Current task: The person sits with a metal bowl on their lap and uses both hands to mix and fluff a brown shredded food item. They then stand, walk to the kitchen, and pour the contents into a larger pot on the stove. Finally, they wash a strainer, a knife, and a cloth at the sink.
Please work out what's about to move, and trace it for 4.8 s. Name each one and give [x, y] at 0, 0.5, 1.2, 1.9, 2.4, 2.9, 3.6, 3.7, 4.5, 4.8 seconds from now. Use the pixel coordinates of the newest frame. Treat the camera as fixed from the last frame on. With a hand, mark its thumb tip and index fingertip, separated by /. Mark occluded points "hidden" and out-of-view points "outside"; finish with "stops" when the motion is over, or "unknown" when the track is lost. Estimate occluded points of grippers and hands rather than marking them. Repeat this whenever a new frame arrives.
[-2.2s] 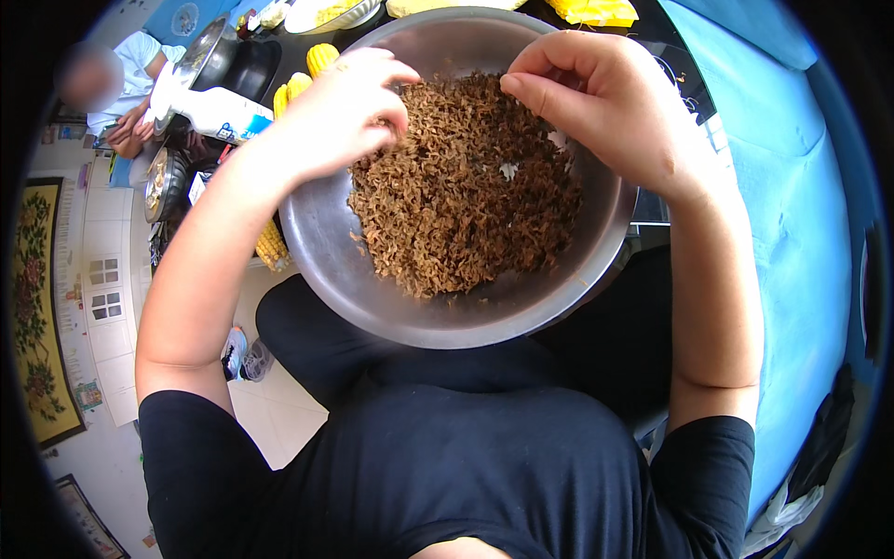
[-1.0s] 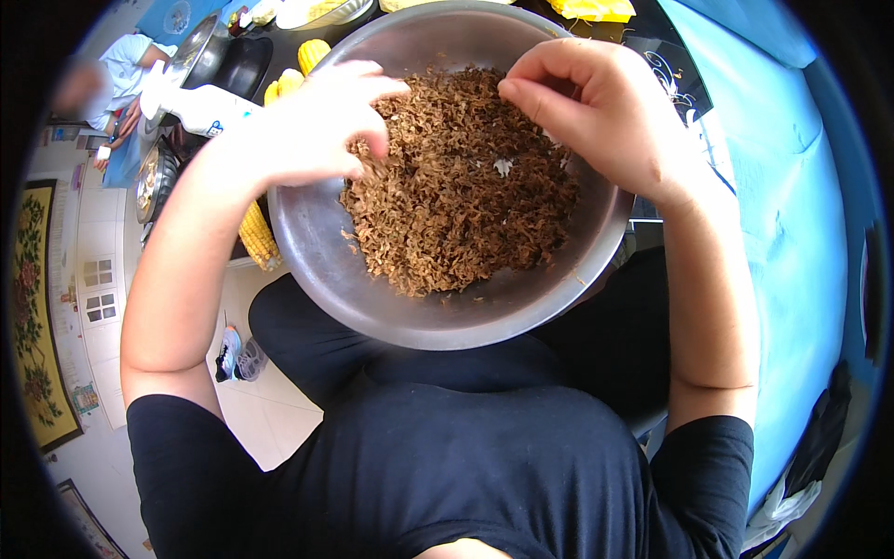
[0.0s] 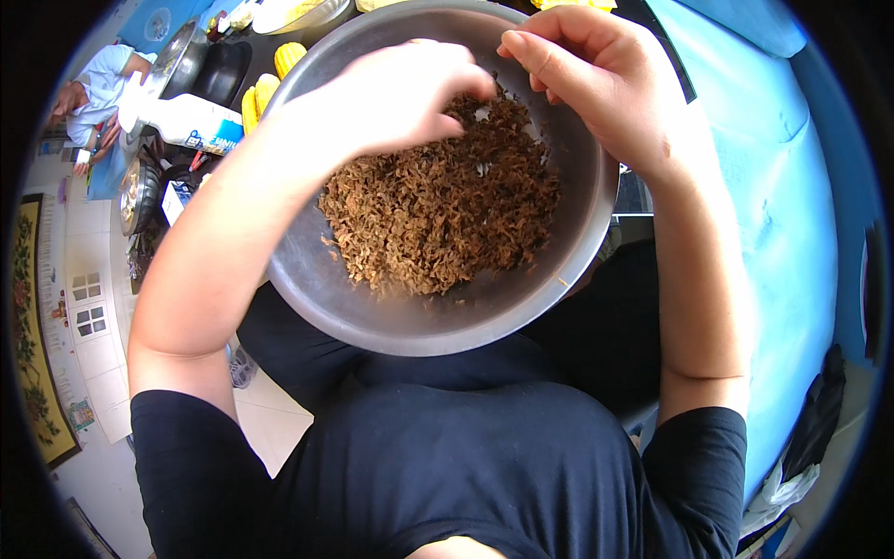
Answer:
left hand: [447, 126]/[467, 99] [460, 127]/[479, 108] [425, 93]/[415, 87] [468, 151]/[497, 118] [376, 126]/[374, 107] [412, 131]/[434, 103] [466, 186]/[467, 169] [466, 187]/[467, 171] [439, 180]/[436, 171] [426, 165]/[429, 152]
right hand: [518, 43]/[521, 65] [493, 45]/[498, 55] [474, 112]/[484, 92] [623, 75]/[633, 72] [593, 57]/[613, 71] [583, 41]/[600, 63] [576, 38]/[597, 59] [575, 39]/[596, 59] [497, 130]/[492, 112] [484, 146]/[486, 129]

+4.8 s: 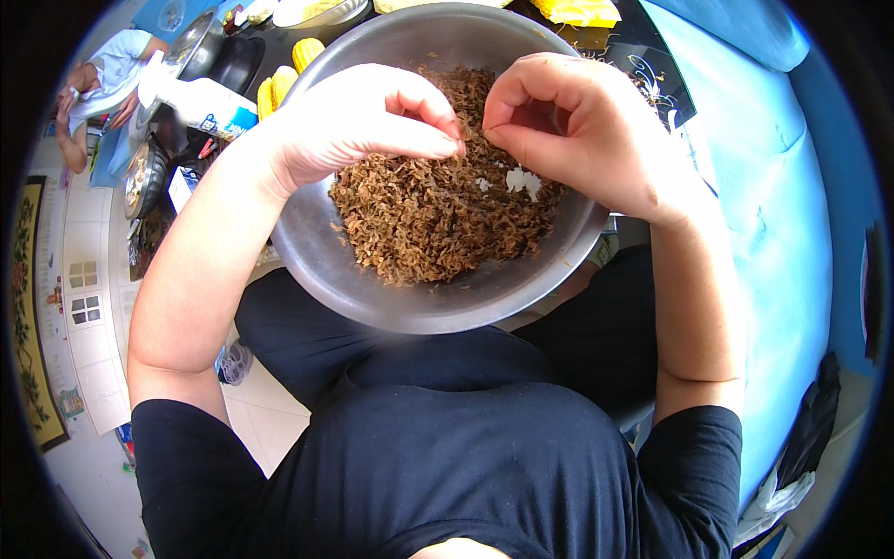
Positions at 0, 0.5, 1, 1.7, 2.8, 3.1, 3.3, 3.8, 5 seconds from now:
brown shredded food: [441, 189] [447, 187] [437, 181] [434, 179] [431, 190] [434, 189] [433, 182] [422, 189] [440, 172]
left hand: [444, 153]/[446, 142] [483, 208]/[514, 184] [413, 137]/[418, 119] [402, 127]/[425, 110] [446, 126]/[460, 127] [443, 136]/[451, 130] [441, 129]/[446, 120] [440, 131]/[443, 117] [534, 198]/[537, 181]
right hand: [499, 136]/[502, 123] [516, 97]/[527, 93] [536, 82]/[548, 86] [528, 70]/[538, 81] [518, 72]/[527, 83] [516, 76]/[523, 84] [519, 74]/[526, 80] [481, 115]/[483, 109] [614, 36]/[628, 33]

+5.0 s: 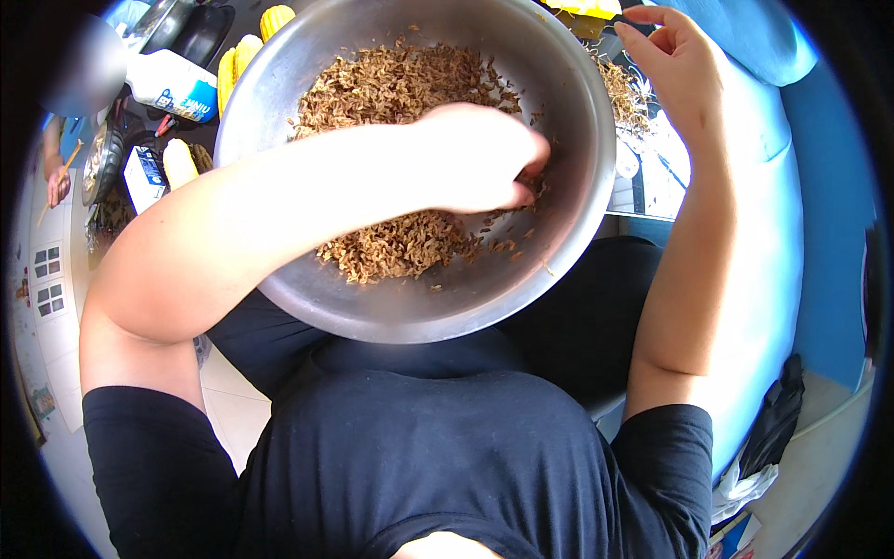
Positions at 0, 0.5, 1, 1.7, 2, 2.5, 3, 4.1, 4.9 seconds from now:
brown shredded food: [412, 157] [410, 165] [391, 157] [391, 150] [392, 157] [387, 158] [395, 169] [382, 177] [396, 152]
left hand: [514, 192]/[518, 172] [422, 191]/[450, 153] [319, 68]/[329, 54] [395, 243]/[430, 222] [349, 126]/[384, 98] [342, 92]/[350, 87] [459, 174]/[474, 155] [440, 135]/[441, 123] [371, 125]/[397, 67]
right hand: [622, 31]/[636, 30] [614, 15]/[618, 28] [615, 13]/[620, 29] [599, 10]/[608, 24] [613, 17]/[624, 30] [602, 13]/[607, 27] [597, 14]/[603, 26] [483, 119]/[481, 112] [511, 67]/[513, 65]

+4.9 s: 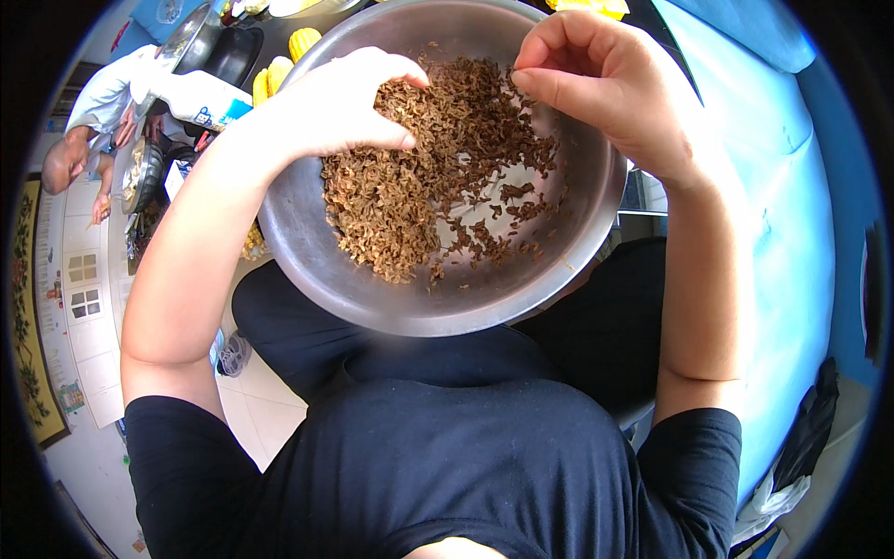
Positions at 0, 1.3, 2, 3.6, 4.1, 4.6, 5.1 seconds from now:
brown shredded food: [423, 165] [427, 174] [439, 172] [404, 159] [423, 166] [426, 177] [425, 178]
left hand: [397, 140]/[418, 83] [376, 194]/[380, 167] [400, 250]/[429, 229] [331, 60]/[400, 52] [346, 64]/[425, 53] [364, 99]/[428, 81] [365, 107]/[426, 85]
right hand: [520, 76]/[524, 73] [508, 67]/[512, 80] [522, 82]/[523, 82] [497, 61]/[502, 60] [488, 59]/[489, 56] [472, 69]/[466, 61] [476, 81]/[479, 79]

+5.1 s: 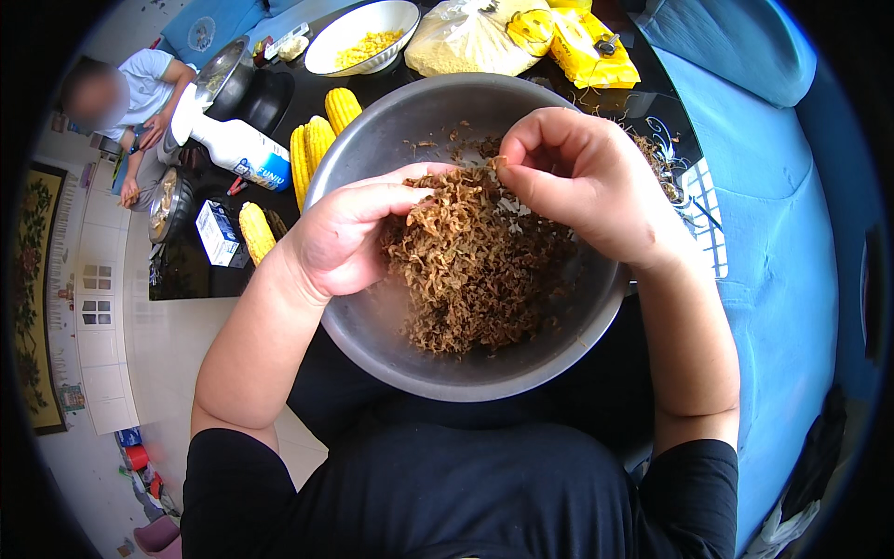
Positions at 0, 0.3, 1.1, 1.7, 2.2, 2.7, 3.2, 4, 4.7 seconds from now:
brown shredded food: [464, 254] [463, 254] [472, 251] [476, 252] [472, 256] [465, 243] [449, 232] [460, 248] [473, 294]
left hand: [416, 189]/[466, 170] [421, 185]/[458, 166] [452, 198]/[458, 178] [464, 207]/[462, 198] [480, 226]/[485, 156] [436, 192]/[467, 161] [360, 143]/[434, 135] [368, 139]/[446, 140] [433, 148]/[493, 156]
right hand: [512, 179]/[513, 174] [523, 174]/[521, 171] [539, 181]/[536, 171] [558, 166]/[553, 154] [616, 100]/[622, 96] [588, 102]/[590, 93] [538, 133]/[544, 125] [537, 145]/[543, 133] [472, 212]/[459, 193]

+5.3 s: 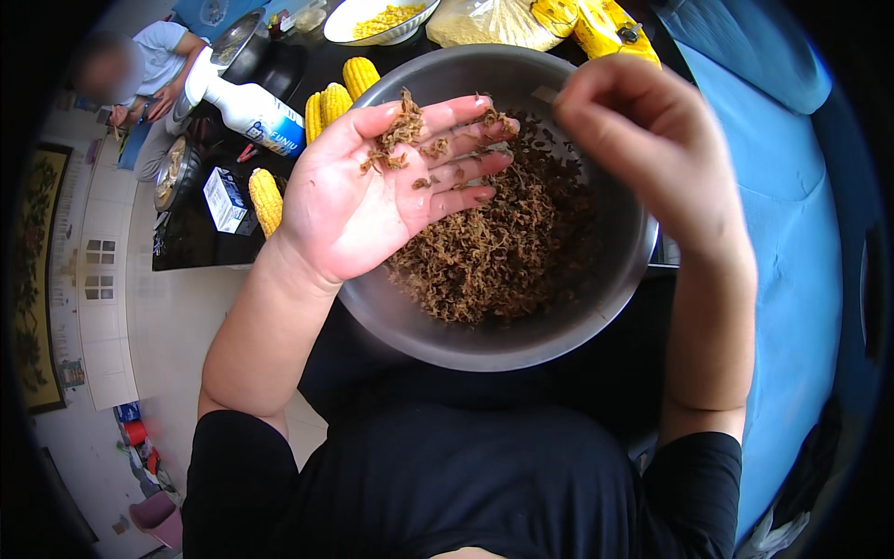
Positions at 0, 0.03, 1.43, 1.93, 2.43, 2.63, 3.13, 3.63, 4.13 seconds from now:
brown shredded food: [482, 231] [482, 231] [489, 235] [492, 239] [496, 243] [500, 250] [493, 227] [501, 233] [489, 227]
left hand: [394, 97]/[486, 106] [394, 96]/[487, 105] [406, 113]/[452, 123] [460, 199]/[471, 165] [483, 195]/[489, 176] [494, 198]/[492, 183] [421, 202]/[437, 177] [464, 219]/[491, 194] [442, 173]/[445, 156]
right hand: [574, 116]/[567, 106] [602, 96]/[594, 85] [535, 176]/[534, 171] [549, 174]/[532, 173] [543, 183]/[534, 191] [541, 186]/[533, 193] [642, 111]/[652, 105] [640, 93]/[639, 84] [634, 78]/[635, 86]

